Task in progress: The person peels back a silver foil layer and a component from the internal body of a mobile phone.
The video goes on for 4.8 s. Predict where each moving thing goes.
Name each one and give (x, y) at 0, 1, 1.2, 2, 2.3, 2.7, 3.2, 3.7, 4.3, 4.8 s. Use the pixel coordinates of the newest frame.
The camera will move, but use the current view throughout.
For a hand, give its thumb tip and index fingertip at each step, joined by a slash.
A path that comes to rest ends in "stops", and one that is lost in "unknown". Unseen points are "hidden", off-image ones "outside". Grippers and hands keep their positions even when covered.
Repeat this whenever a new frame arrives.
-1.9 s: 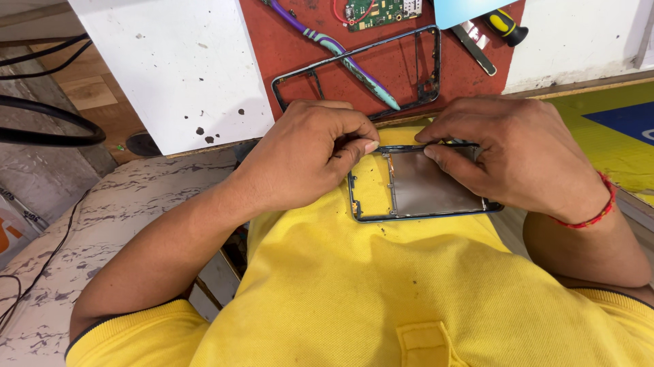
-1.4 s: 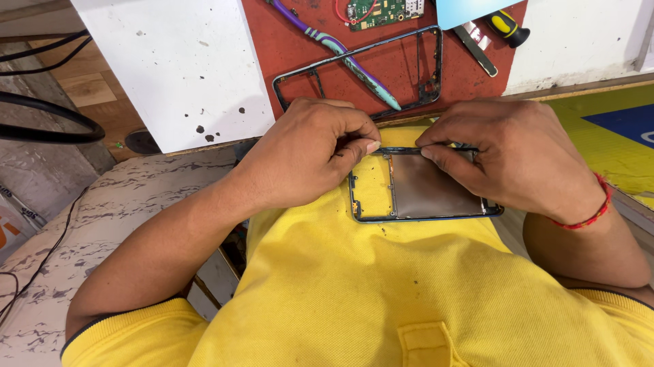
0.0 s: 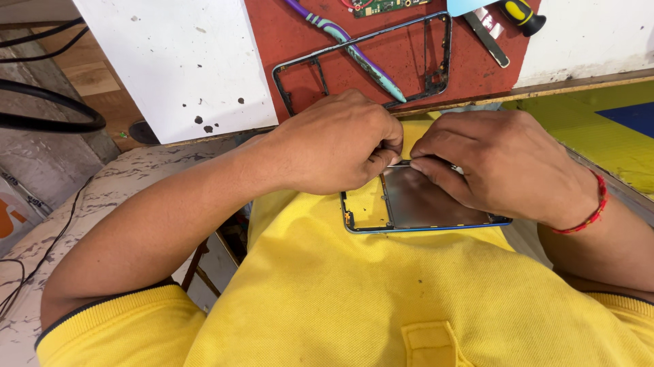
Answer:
left hand: (384, 159)/(379, 160) (379, 154)/(377, 161) (384, 152)/(381, 154) stops
right hand: (421, 169)/(427, 160) (435, 173)/(437, 161) (435, 165)/(444, 155) (444, 173)/(449, 158) (440, 169)/(441, 154) (448, 168)/(447, 152) (458, 159)/(468, 156) (459, 169)/(464, 155) (457, 162)/(461, 152) (453, 169)/(459, 162)

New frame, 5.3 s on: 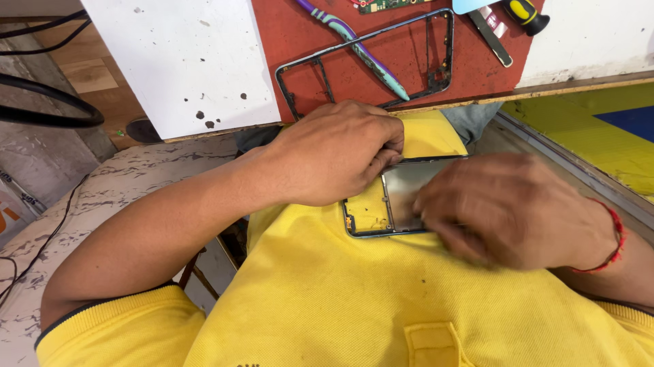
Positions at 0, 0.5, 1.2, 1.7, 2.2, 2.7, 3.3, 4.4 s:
left hand: (387, 155)/(385, 154) (395, 153)/(390, 151) (395, 155)/(389, 155) (396, 157)/(386, 155) (395, 166)/(391, 162) (392, 165)/(386, 161) (390, 161)/(388, 160) (379, 160)/(383, 160)
right hand: (430, 215)/(438, 208) (425, 165)/(440, 161) (420, 169)/(438, 166) (420, 164)/(436, 157) (427, 174)/(437, 166) (426, 168)/(433, 161) (434, 166)/(436, 158) (417, 170)/(432, 164)

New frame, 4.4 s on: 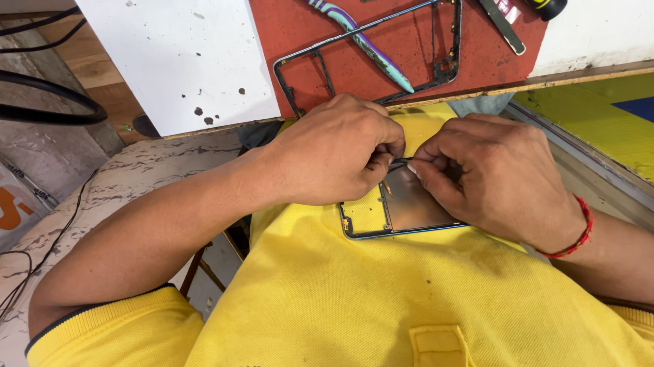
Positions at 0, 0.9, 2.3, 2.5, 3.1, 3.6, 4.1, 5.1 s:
blue phone body with silver plate: (421, 198) (421, 193) (427, 195) (425, 196) (422, 198) (424, 195) (424, 194) (455, 168)
left hand: (378, 158)/(383, 157) (389, 164)/(385, 160) (375, 163)/(372, 165) (375, 162)/(378, 160) (380, 155)/(388, 130) (377, 152)/(381, 135) (377, 151)/(381, 134) (434, 196)/(420, 206)
right hand: (418, 168)/(434, 161) (429, 164)/(436, 155) (422, 166)/(427, 156) (421, 166)/(423, 156) (413, 173)/(415, 151) (426, 168)/(429, 155) (431, 165)/(434, 146) (542, 146)/(555, 134)

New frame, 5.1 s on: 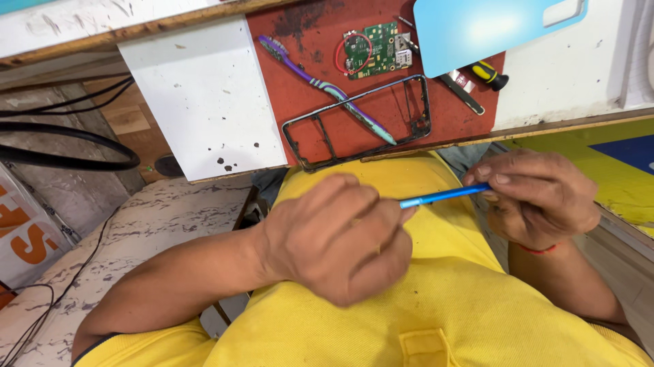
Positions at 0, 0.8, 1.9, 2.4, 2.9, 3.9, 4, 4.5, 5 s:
blue phone body with silver plate: (419, 201) (405, 206) (418, 195) (416, 204) (416, 214) (419, 218) (418, 219) (420, 227) (417, 228)
left hand: (400, 221)/(387, 228) (397, 181)/(371, 161) (386, 169)/(383, 163) (388, 171)/(383, 165) (394, 173)/(392, 165) (376, 185)/(377, 178) (378, 185)/(378, 179) (376, 199)/(371, 197) (374, 199)/(367, 197)
right hand: (488, 184)/(496, 174) (472, 168)/(469, 160) (438, 173)/(444, 158) (443, 178)/(450, 165) (406, 190)/(414, 174) (405, 186)/(411, 180) (404, 185)/(410, 180) (409, 196)/(408, 185) (409, 199)/(408, 189)

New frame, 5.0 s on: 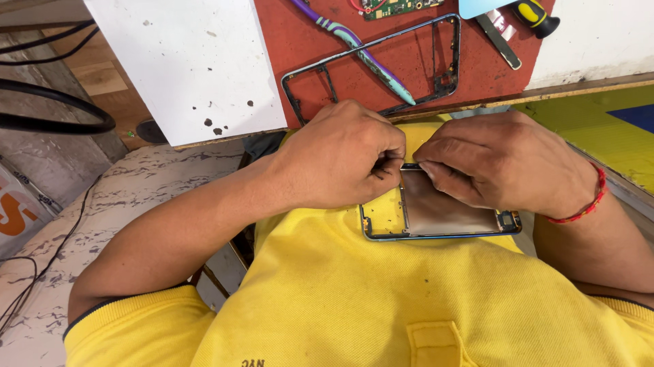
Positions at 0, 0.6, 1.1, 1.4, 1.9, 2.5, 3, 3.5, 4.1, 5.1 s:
left hand: (391, 169)/(383, 167) (390, 169)/(378, 169) (389, 170)/(379, 168) (387, 167)/(378, 168) (388, 169)/(380, 167) (384, 169)/(374, 169) (387, 172)/(376, 168) (384, 172)/(373, 173) (384, 165)/(385, 162) (399, 165)/(396, 163)
right hand: (430, 170)/(430, 157) (423, 172)/(427, 159) (421, 172)/(425, 158) (426, 172)/(423, 161) (419, 171)/(423, 161) (419, 171)/(418, 163) (419, 174)/(418, 164) (424, 166)/(415, 159) (432, 170)/(428, 158) (420, 169)/(432, 161)

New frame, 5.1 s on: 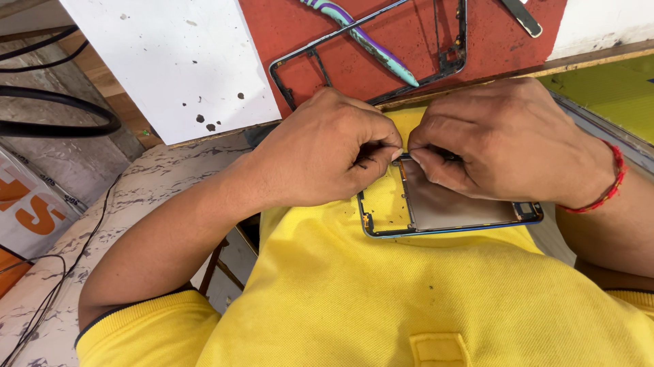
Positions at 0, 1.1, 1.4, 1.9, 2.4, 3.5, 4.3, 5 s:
left hand: (393, 155)/(391, 153) (389, 170)/(381, 167) (388, 172)/(378, 171) (389, 169)/(378, 169) (386, 170)/(374, 167) (399, 176)/(380, 169) stops
right hand: (418, 157)/(432, 148) (436, 168)/(431, 161) (430, 174)/(427, 159) (428, 169)/(429, 154) (428, 158)/(420, 152) (423, 161)/(417, 150) stops

